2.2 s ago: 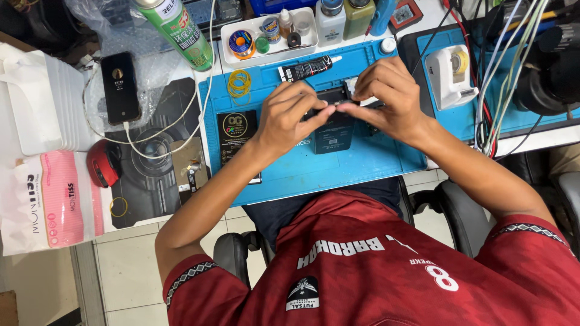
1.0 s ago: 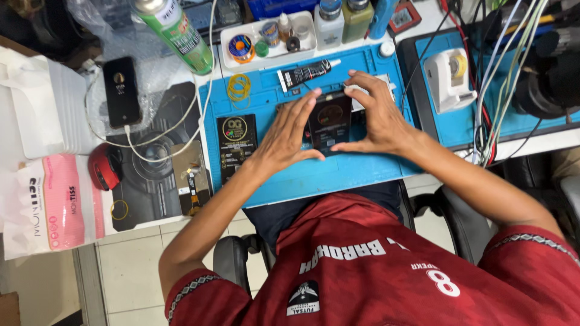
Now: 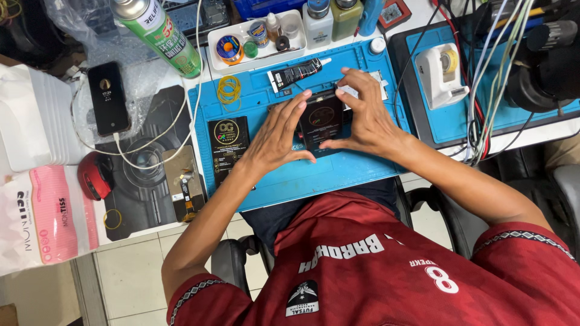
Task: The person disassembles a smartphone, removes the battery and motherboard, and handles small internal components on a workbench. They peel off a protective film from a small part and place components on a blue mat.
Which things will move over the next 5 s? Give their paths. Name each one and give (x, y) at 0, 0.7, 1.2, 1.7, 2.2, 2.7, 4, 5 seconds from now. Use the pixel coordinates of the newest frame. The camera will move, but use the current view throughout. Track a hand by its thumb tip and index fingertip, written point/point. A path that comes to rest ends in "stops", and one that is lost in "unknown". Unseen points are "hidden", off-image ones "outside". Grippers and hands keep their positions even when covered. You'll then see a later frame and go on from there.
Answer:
left hand: (314, 165)/(303, 104) (316, 163)/(306, 103) (316, 163)/(306, 103) (315, 164)/(307, 102) (315, 163)/(307, 102) (316, 163)/(308, 103) (328, 141)/(308, 97) (318, 163)/(305, 95)
right hand: (321, 145)/(338, 94) (321, 136)/(341, 95) (320, 130)/(342, 94) (325, 117)/(341, 94) (323, 130)/(339, 92) (322, 140)/(346, 100) (331, 147)/(341, 91) (336, 156)/(343, 89)

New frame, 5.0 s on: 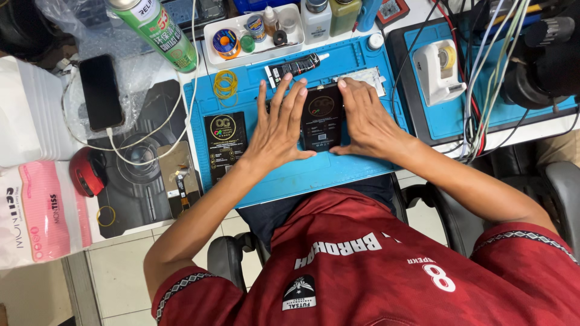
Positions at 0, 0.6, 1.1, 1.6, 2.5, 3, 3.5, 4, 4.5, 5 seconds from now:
phone screen assembly with frame and flex cable: (322, 118) (323, 117) (314, 116) (301, 115) (320, 133) (327, 133) (325, 134) (325, 134) (323, 126) (323, 124)
left hand: (315, 159)/(304, 88) (311, 157)/(304, 89) (298, 105)/(294, 88) (255, 133)/(256, 130) (323, 122)/(319, 109) (320, 118)/(324, 107) (320, 122)/(321, 112) (314, 136)/(318, 116) (308, 146)/(312, 97) (310, 165)/(309, 99)
right hand: (334, 152)/(342, 83) (335, 148)/(341, 83) (334, 136)/(348, 79) (349, 125)/(348, 115) (338, 118)/(332, 105) (344, 113)/(340, 103) (340, 119)/(335, 107) (342, 120)/(333, 107) (337, 128)/(327, 92) (340, 153)/(333, 88)

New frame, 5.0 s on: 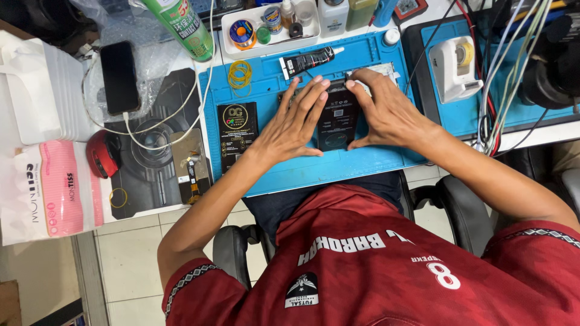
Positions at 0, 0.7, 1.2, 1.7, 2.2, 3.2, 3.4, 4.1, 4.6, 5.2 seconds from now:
left hand: (321, 160)/(325, 93) (321, 114)/(326, 100) (327, 125)/(330, 100) (324, 157)/(327, 90) (327, 119)/(331, 88) (336, 106)/(329, 102) (339, 109)/(326, 107) (325, 153)/(325, 95) stops
right hand: (352, 149)/(349, 82) (362, 107)/(351, 90) (357, 119)/(357, 92) (354, 152)/(361, 83) (362, 113)/(358, 87) (358, 101)/(363, 93) (351, 104)/(364, 95) (358, 145)/(357, 87) (351, 151)/(357, 82) (343, 127)/(357, 86)

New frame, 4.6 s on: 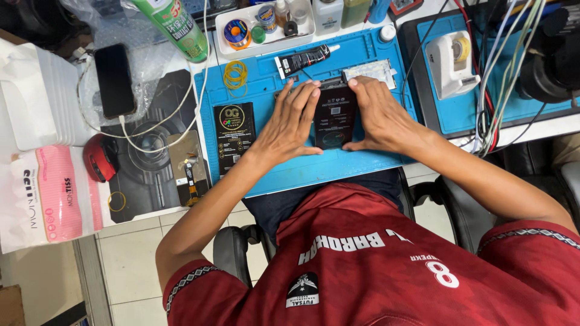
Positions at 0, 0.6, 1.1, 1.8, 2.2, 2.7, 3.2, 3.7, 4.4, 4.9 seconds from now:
left hand: (320, 156)/(316, 91) (319, 154)/(317, 94) (320, 152)/(318, 97) (322, 150)/(320, 97) (320, 149)/(321, 96) (321, 149)/(322, 99) (324, 154)/(318, 98) (327, 108)/(326, 99) (328, 118)/(329, 107) (322, 139)/(324, 92)
right hand: (347, 149)/(352, 80) (338, 126)/(352, 84) (334, 128)/(355, 88) (329, 132)/(355, 90) (330, 128)/(357, 90) (333, 128)/(354, 92) (329, 131)/(354, 89) (349, 104)/(354, 96) (354, 105)/(354, 99) (348, 126)/(350, 89)

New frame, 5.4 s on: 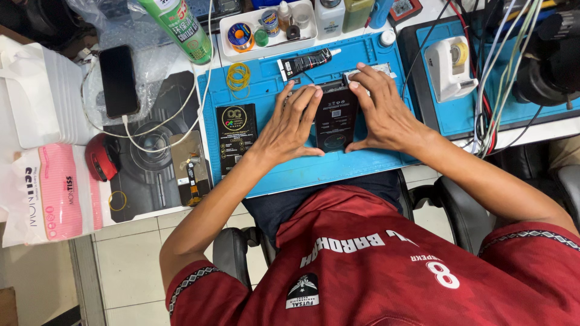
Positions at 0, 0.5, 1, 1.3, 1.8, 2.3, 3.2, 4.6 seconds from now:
phone screen assembly with frame and flex cable: (335, 120) (336, 116) (300, 112) (310, 117) (354, 123) (322, 109) (313, 144) (322, 143)
left hand: (323, 157)/(319, 91) (359, 108)/(319, 83) (266, 100)/(266, 96) (269, 121)/(264, 104) (268, 117)/(321, 118) (302, 128)/(307, 108) (301, 167)/(275, 129) (320, 163)/(311, 144)
right hand: (348, 151)/(351, 85) (347, 137)/(347, 92) (359, 130)/(380, 108) (341, 129)/(342, 100) (393, 128)/(346, 72) (372, 83)/(332, 75) (340, 161)/(332, 114) (340, 137)/(343, 130)

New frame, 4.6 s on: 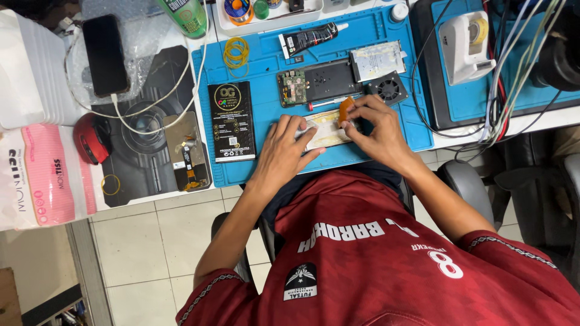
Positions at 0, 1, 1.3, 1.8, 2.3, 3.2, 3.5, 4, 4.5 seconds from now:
phone screen assembly with frame and flex cable: (324, 130) (313, 134) (313, 136) (321, 134) stops
green phone motherboard: (293, 87) (293, 87) (293, 87) (293, 87) (290, 87) (317, 61) (339, 64) (336, 64) (294, 83)
tiny black phone component: hidden hidden hidden hidden hidden hidden (305, 87) (308, 84) (270, 74)
left hand: (323, 153)/(313, 131) (300, 126)/(299, 121) (289, 123)/(297, 113) (282, 105)/(276, 69) (284, 106)/(278, 59) (290, 89)/(287, 76) (306, 96)/(307, 83) (306, 87)/(303, 84) (267, 75)/(268, 69)
right hand: (345, 125)/(349, 118) (325, 135)/(328, 128) (324, 138)/(325, 128) (305, 100)/(304, 69) (302, 73)/(304, 52) (336, 46)/(333, 33) (359, 49)/(356, 41) (355, 54)/(351, 44) (306, 69)/(303, 65)

